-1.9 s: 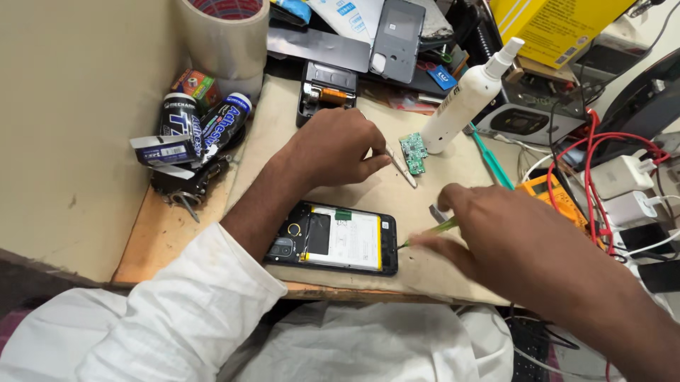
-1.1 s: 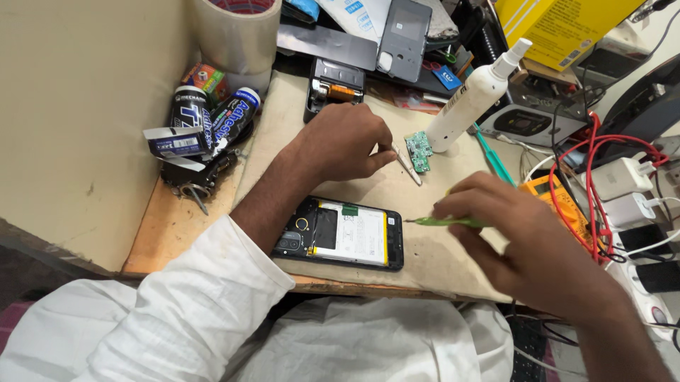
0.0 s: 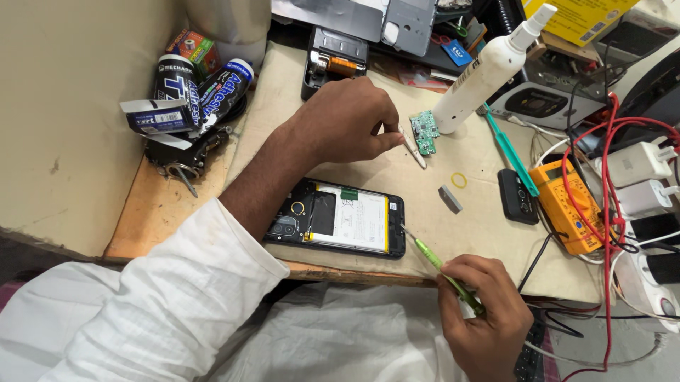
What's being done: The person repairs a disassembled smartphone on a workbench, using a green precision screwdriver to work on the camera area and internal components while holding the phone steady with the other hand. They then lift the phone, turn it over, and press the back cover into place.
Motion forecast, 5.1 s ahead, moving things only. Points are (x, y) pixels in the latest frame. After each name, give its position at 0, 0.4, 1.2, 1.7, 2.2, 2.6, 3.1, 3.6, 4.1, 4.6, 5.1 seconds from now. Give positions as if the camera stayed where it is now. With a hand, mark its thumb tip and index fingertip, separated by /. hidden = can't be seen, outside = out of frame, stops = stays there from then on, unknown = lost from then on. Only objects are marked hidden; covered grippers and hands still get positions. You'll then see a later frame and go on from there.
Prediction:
green precision screwdriver: (443, 270) (443, 270) (436, 268) (496, 252) (463, 198) (459, 204) (456, 208) (459, 206) (478, 184) (476, 206) outside
left hand: (398, 143)/(388, 138) (401, 141)/(389, 135) (398, 141)/(389, 135) (400, 142)/(389, 135) (401, 140)/(390, 134) (399, 140)/(390, 136) (401, 140)/(394, 134) (405, 140)/(397, 130) (404, 178)/(402, 175) (350, 132)/(351, 123) (341, 131)/(360, 115)
right hand: (441, 277)/(451, 263) (444, 281)/(449, 270) (437, 291)/(432, 286) (488, 256)/(541, 235) (459, 191)/(488, 158) (450, 203)/(466, 166) (446, 209)/(446, 188) (455, 205)/(449, 187) (481, 191)/(496, 172) (491, 201)/(507, 187) outside

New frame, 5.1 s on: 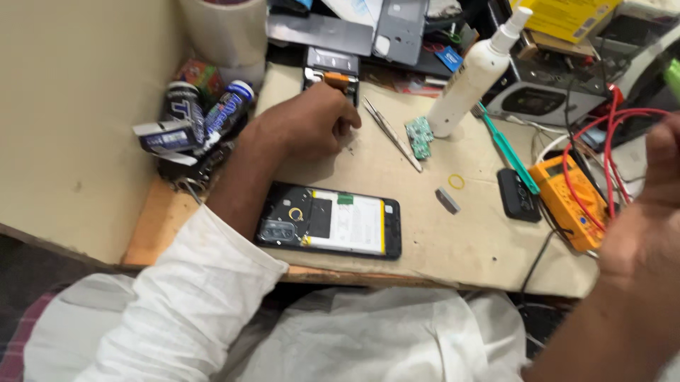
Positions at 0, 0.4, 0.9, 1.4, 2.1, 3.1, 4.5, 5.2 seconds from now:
green precision screwdriver: (673, 76) (578, 187) (484, 252) (451, 239) (447, 248) (444, 248) (423, 252) (432, 242)
left hand: (338, 141)/(356, 125) (343, 142)/(362, 131) (350, 145)/(363, 138) (353, 121)/(366, 123) (355, 125)/(369, 126) (358, 126)/(370, 126) (379, 273)/(397, 227) (374, 273)/(390, 228)
right hand: outside (592, 203)/(620, 183) (489, 247)/(512, 212) (447, 235)/(460, 204) (435, 247)/(446, 225) (426, 240)/(434, 225) (415, 264)/(432, 248) (420, 246)/(402, 197)

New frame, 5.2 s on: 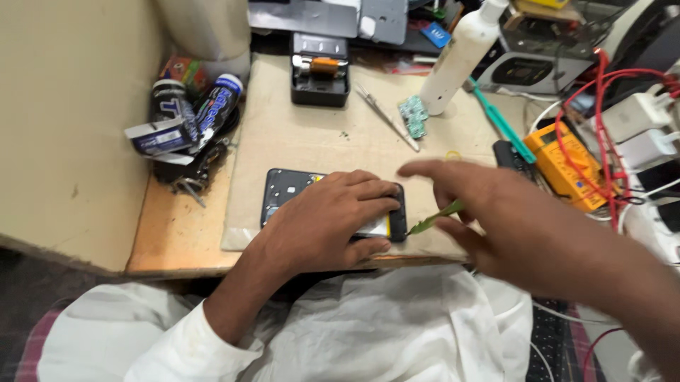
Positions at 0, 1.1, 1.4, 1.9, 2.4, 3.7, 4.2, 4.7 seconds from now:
green precision screwdriver: (438, 216) (455, 221) (460, 184) (452, 179) (454, 161) (466, 176) (440, 182) (400, 152)
black smartphone with exposed battery: (335, 206) (331, 211) (331, 211) (331, 211) (330, 212) (324, 195) (334, 206) (336, 209)
left hand: (381, 254)/(393, 207) (390, 221)/(382, 215) (333, 145)/(325, 143) (327, 168)/(332, 126) (350, 228)/(356, 153) (289, 218)/(293, 213) (308, 222)/(270, 184) (353, 219)/(341, 185)
right hand: (426, 221)/(403, 174) (460, 229)/(469, 209) (463, 182)/(472, 175) (468, 178)/(469, 170) (479, 172)/(471, 160) (473, 187)/(479, 177) (438, 179)/(451, 152) (388, 147)/(398, 133)

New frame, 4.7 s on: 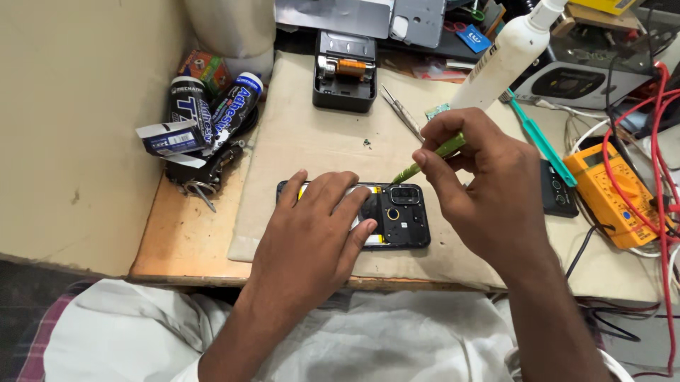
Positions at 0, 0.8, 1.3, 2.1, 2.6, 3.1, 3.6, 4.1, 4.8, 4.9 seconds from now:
green precision screwdriver: (430, 160) (408, 175) (421, 168) (412, 166) (448, 170) (460, 179) (448, 165) (442, 163) (415, 175) (414, 176)
left hand: (372, 228)/(362, 190) (371, 228)/(361, 191) (373, 228)/(364, 192) (372, 227)/(362, 192) (367, 210)/(360, 175) (362, 141)/(357, 137) (370, 167)/(361, 158) (377, 203)/(371, 182) stops
right hand: (417, 154)/(430, 139) (415, 160)/(474, 174) (427, 158)/(489, 185) (408, 166)/(400, 148) (449, 168)/(450, 157) (466, 174)/(469, 166) (448, 156)/(447, 143) (442, 152)/(442, 143) (413, 165)/(458, 175) (409, 171)/(450, 177)

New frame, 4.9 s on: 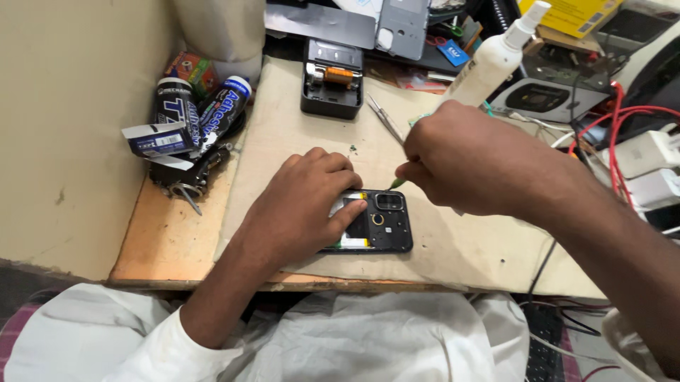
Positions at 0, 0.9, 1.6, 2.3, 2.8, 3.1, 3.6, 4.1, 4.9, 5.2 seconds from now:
green precision screwdriver: (398, 181) (409, 165) (415, 177) (457, 189) (446, 181) (429, 178) (403, 189) (424, 173) (455, 174) (448, 203)
left hand: (360, 208)/(354, 192) (374, 180)/(373, 156) (365, 194)/(379, 185) (350, 162)/(352, 155) (378, 182)/(382, 176) (374, 189)/(383, 182) (372, 190)/(381, 187) (373, 188)/(379, 187) (389, 197)/(391, 184) (379, 183)/(374, 179)
right hand: (394, 176)/(433, 182) (410, 170)/(397, 149) (420, 170)/(420, 162) (456, 185)/(460, 167) (443, 181)/(442, 145) (429, 170)/(432, 141) (421, 183)/(415, 177) (421, 166)/(424, 153) (450, 180)/(451, 158) (453, 204)/(454, 193)

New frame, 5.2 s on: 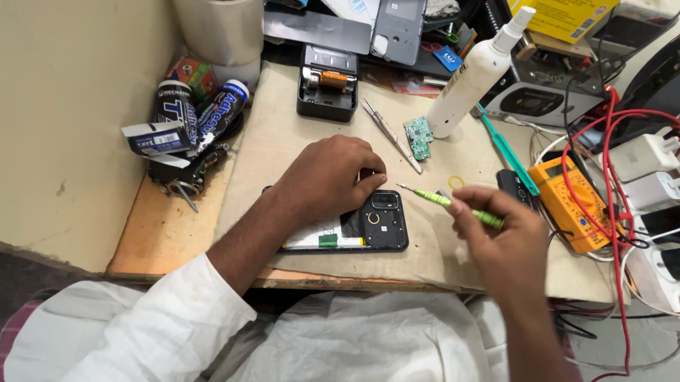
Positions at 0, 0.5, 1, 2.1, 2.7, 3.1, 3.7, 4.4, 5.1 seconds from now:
green precision screwdriver: (450, 204) (438, 228) (429, 210) (445, 192) (440, 193) (432, 196) (426, 199) (434, 190) (434, 184)
left hand: (381, 183)/(376, 179) (379, 183)/(375, 179) (390, 169)/(390, 170) (360, 173)/(360, 172) (361, 172)/(361, 172) (361, 172)/(360, 173) (359, 174)/(360, 173) (362, 175)/(363, 173) (365, 176)/(366, 175)
right hand: (456, 205)/(457, 193) (437, 234)/(445, 222) (427, 216)/(437, 201) (440, 196)/(434, 161) (431, 192)/(428, 164) (423, 189)/(431, 174) (430, 206)/(455, 199) (443, 199)/(454, 192) (438, 182)/(430, 169)

